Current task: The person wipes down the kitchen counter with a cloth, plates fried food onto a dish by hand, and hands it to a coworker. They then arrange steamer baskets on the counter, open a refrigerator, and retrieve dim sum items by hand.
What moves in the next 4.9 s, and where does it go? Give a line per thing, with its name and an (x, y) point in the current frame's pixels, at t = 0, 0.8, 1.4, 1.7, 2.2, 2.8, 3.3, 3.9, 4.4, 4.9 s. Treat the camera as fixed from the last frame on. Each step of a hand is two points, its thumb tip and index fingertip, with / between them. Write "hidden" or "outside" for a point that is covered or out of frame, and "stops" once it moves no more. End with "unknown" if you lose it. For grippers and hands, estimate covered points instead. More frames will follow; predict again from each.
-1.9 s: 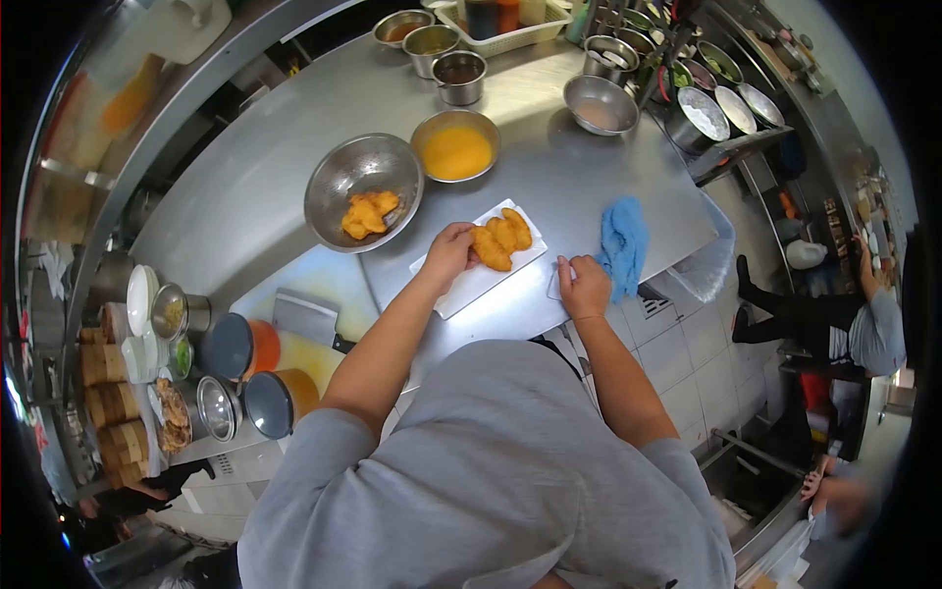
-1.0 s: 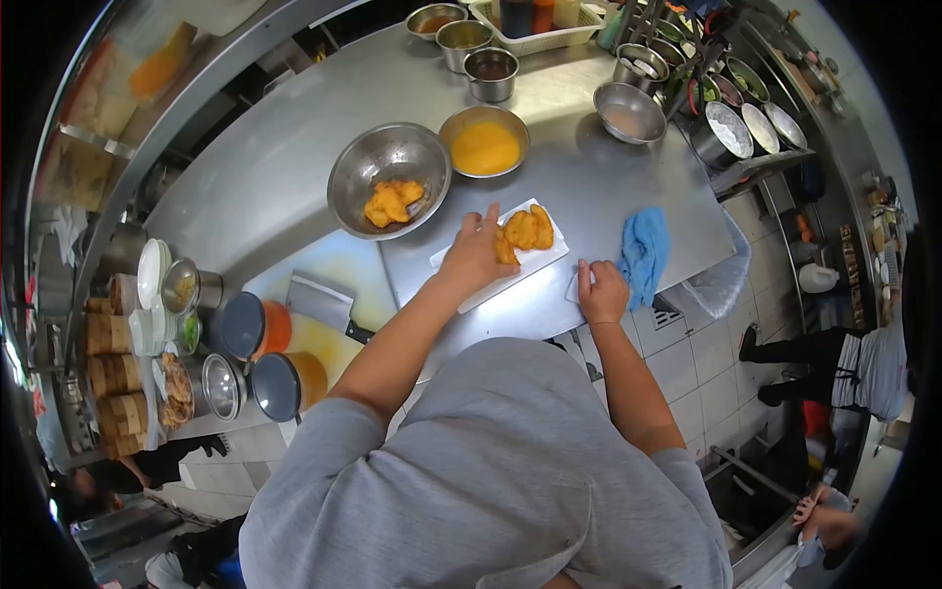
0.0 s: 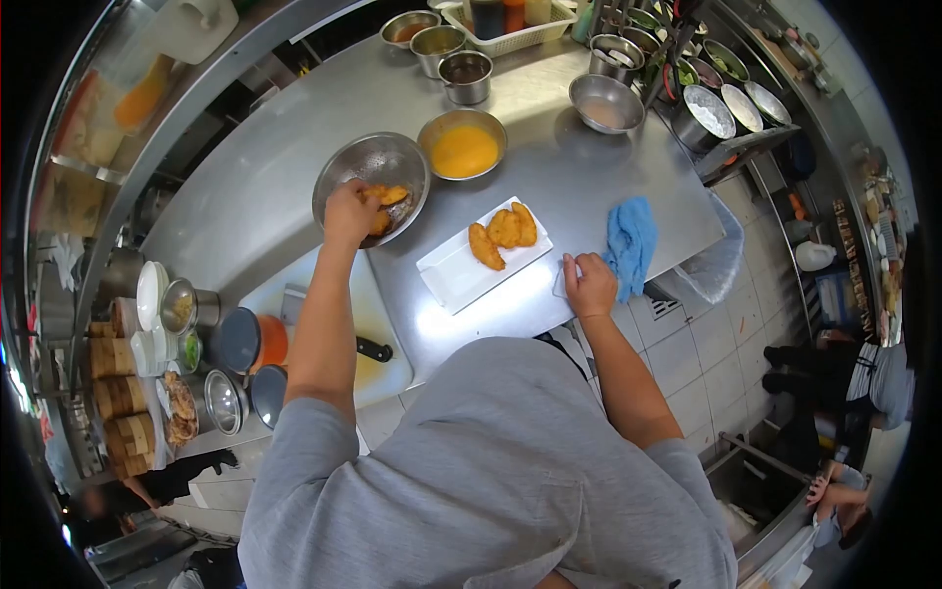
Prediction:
golden fried piece: (368, 196) (478, 263) stops
golden fried piece: (391, 194) (391, 194) (398, 196) (395, 193) (388, 173) hidden hidden hidden (467, 282) (467, 282)
short golden fried piece: (378, 222) (378, 222) (378, 222) (378, 222) (378, 222) (378, 222) (378, 222) (378, 222) (370, 229) (369, 201)
left hand: (375, 197)/(366, 184) (458, 246)/(459, 229) (409, 198)/(390, 172) (408, 198)/(395, 167) (388, 179)/(386, 162) (454, 286)/(456, 274) (476, 281)/(482, 273) (481, 282)/(483, 264) (386, 219)/(366, 197) (380, 210)/(360, 180)

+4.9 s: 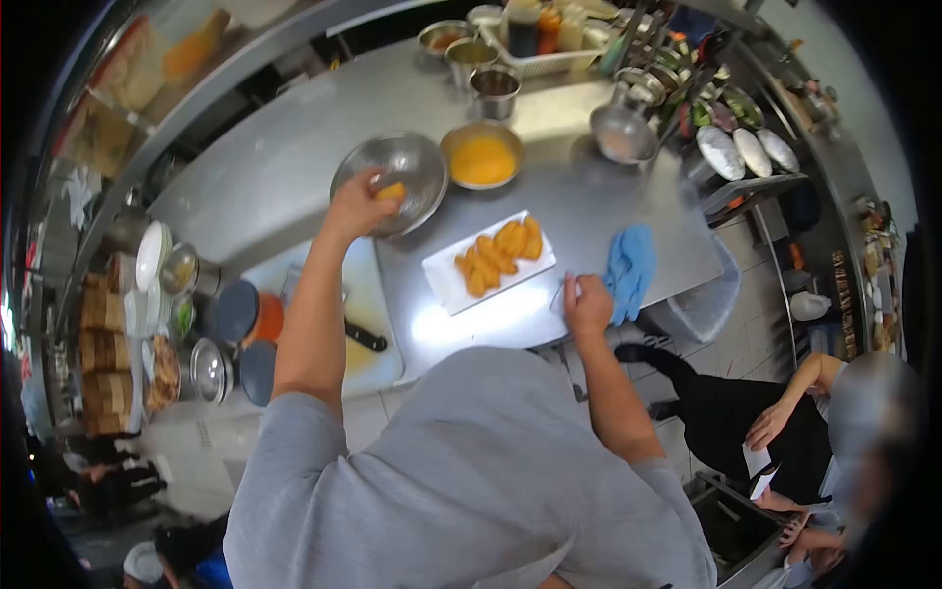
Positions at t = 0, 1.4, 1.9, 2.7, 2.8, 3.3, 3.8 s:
white rectangular plate: (489, 262) (492, 281) (526, 372) (612, 516) (616, 513) (604, 491) (661, 492)
short golden fried piece: (390, 191) (550, 423) stops
white paper slip: (561, 299) (536, 295) (553, 401) (573, 541) (574, 544) (580, 513) (641, 555)
left hand: (398, 203)/(382, 172) (439, 298)/(427, 300) (469, 349)/(475, 339) (561, 485)/(576, 474) (561, 481)/(577, 470) (551, 450)/(566, 443) (618, 461)/(626, 452)
right hand: (568, 273)/(576, 282) (547, 272)/(551, 271) (580, 389)/(584, 385) (603, 536)/(598, 531) (602, 539)/(596, 532) (615, 503)/(605, 494) (668, 548)/(666, 552)

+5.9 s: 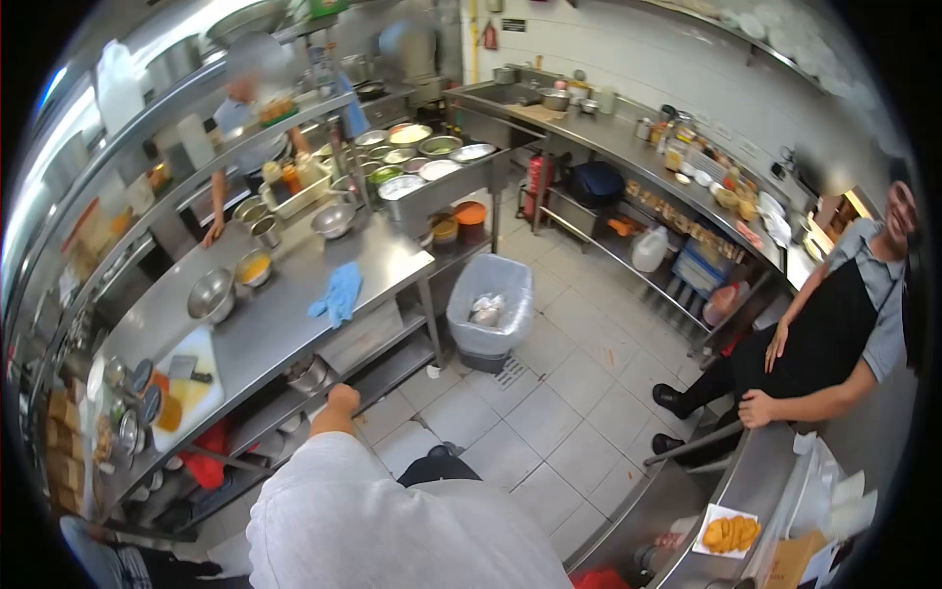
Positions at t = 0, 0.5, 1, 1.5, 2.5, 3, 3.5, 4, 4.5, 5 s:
white paper slip: hidden (468, 412) (351, 305) hidden hidden hidden hidden hidden hidden hidden
blue cloth: (340, 293) (340, 293) (340, 293) (333, 296) (266, 351) (267, 349) (260, 345) (308, 310) (339, 248) (343, 279)
left hand: (355, 391)/(349, 393) (436, 421)/(440, 409) (352, 303)/(365, 300) (353, 261)/(349, 249) (265, 327)/(254, 330) (265, 326)/(254, 329) (265, 326)/(253, 326) (320, 297)/(304, 293) (342, 247)/(332, 235) (321, 349)/(302, 339)
right hand: (639, 587)/outside (467, 389)/(471, 386) (356, 310)/(343, 284) (437, 250)/(446, 235) (370, 259)/(366, 249) stops

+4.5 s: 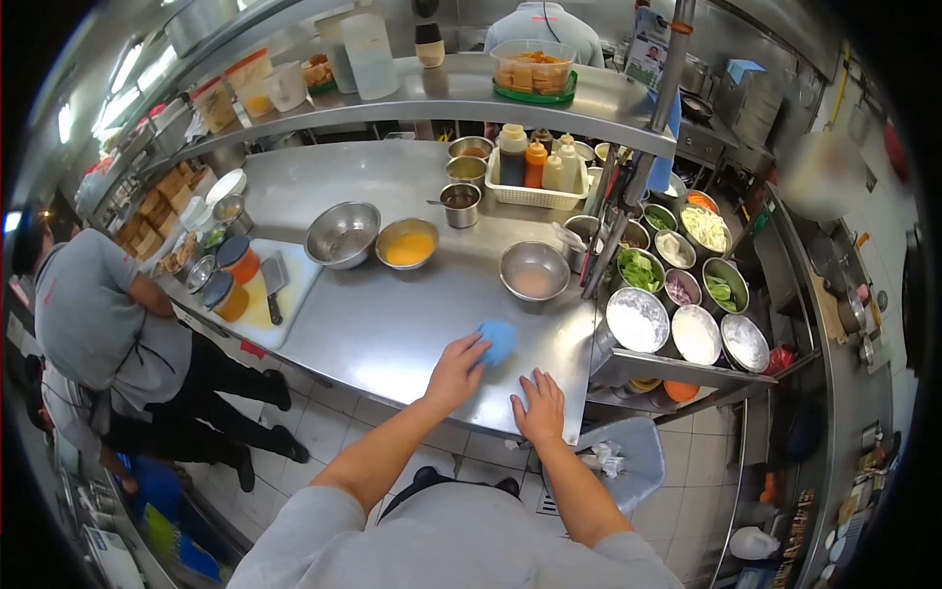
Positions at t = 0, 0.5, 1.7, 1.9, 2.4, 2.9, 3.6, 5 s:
blue cloth: (495, 342) (475, 366) stops
dark bamboo steamer basket: hidden hidden hidden hidden hidden hidden (143, 197) (314, 312)
light bamboo steamer basket: hidden hidden hidden hidden hidden hidden (139, 181) (363, 339)
left hand: (484, 367)/(487, 339) (375, 426)/(365, 401) (235, 456)/(237, 457) (219, 437)/(218, 437) (132, 224)/(127, 218) (149, 208)/(148, 201) (122, 207)/(125, 196) (178, 236)/(193, 215)
right hand: (516, 396)/(525, 376) (510, 396)/(518, 377) (419, 361)/(446, 379) (435, 371)/(456, 378) (296, 366)/(306, 362) (237, 450)/(247, 466) (269, 364)/(277, 361) (361, 438)/(372, 443)

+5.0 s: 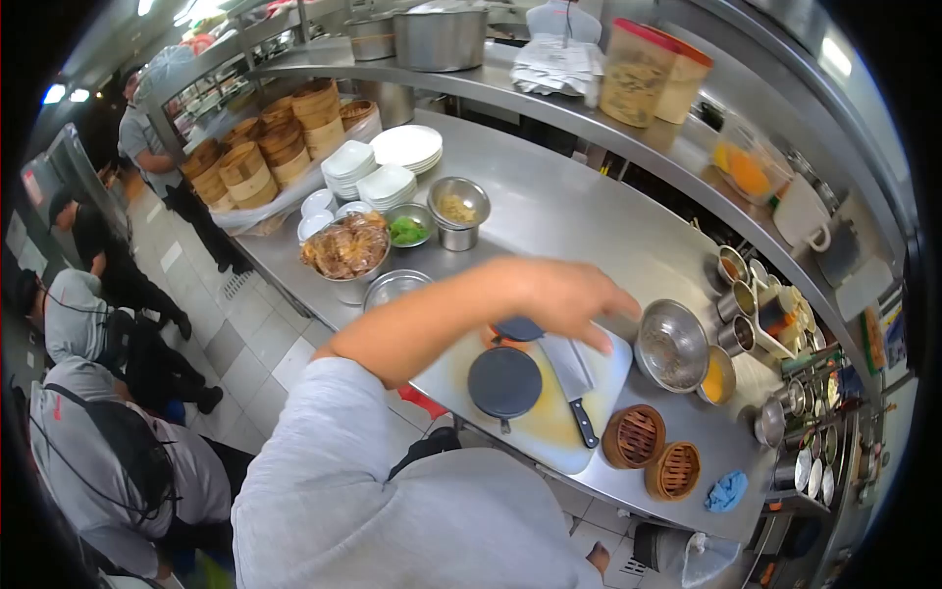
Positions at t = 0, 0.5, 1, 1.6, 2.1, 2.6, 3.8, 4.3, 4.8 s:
small round white dish: hidden hidden hidden (385, 184) (658, 470) (681, 464) stops
left hand: (603, 348)/(634, 309) (316, 209)/(302, 204) unknown
right hand: (591, 539)/(592, 540) (518, 533)/(521, 536) unknown

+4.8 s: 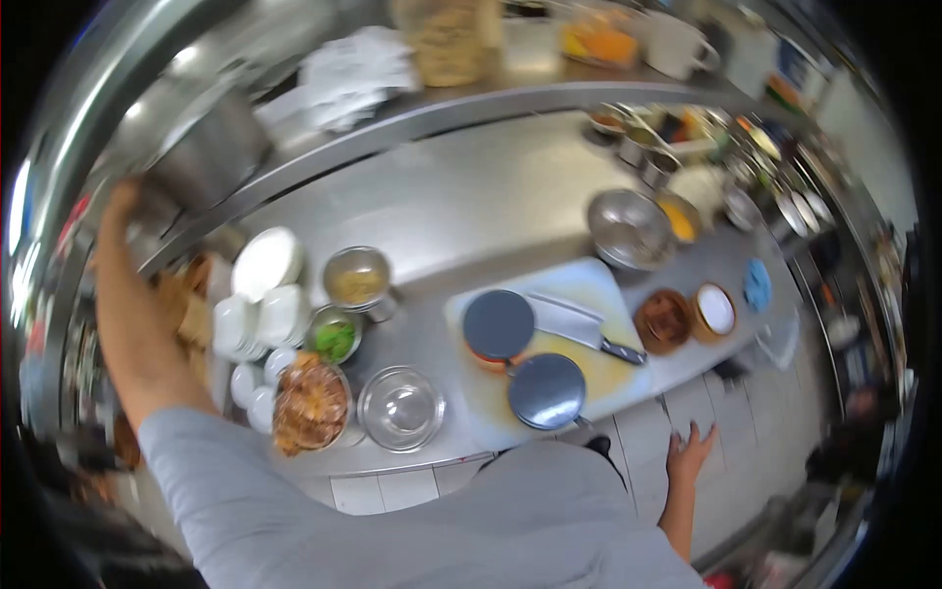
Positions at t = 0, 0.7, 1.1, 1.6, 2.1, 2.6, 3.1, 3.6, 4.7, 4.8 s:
small steel bowl of pale yellow garnish: (356, 277) (356, 277) (356, 277) (356, 277) (356, 277) (356, 277) (356, 277) (355, 277) (423, 264) (423, 266)
left hand: (140, 182)/(138, 178) (170, 268)/(156, 255) (255, 356)/(252, 350) (355, 315)/(336, 286) (435, 372)/(429, 350) (290, 393)/(277, 396) (287, 396)/(267, 399) (348, 294)/(339, 304) (414, 278)/(419, 281) (409, 283)/(413, 287)
right hand: (677, 434)/(697, 419) (679, 391)/(692, 375) (660, 354)/(665, 337) (672, 395)/(681, 379) (640, 401)/(644, 385) (645, 407)/(648, 391) (635, 400)/(641, 380) (656, 394)/(655, 384) (644, 446)/(648, 439) (642, 454)/(646, 448)

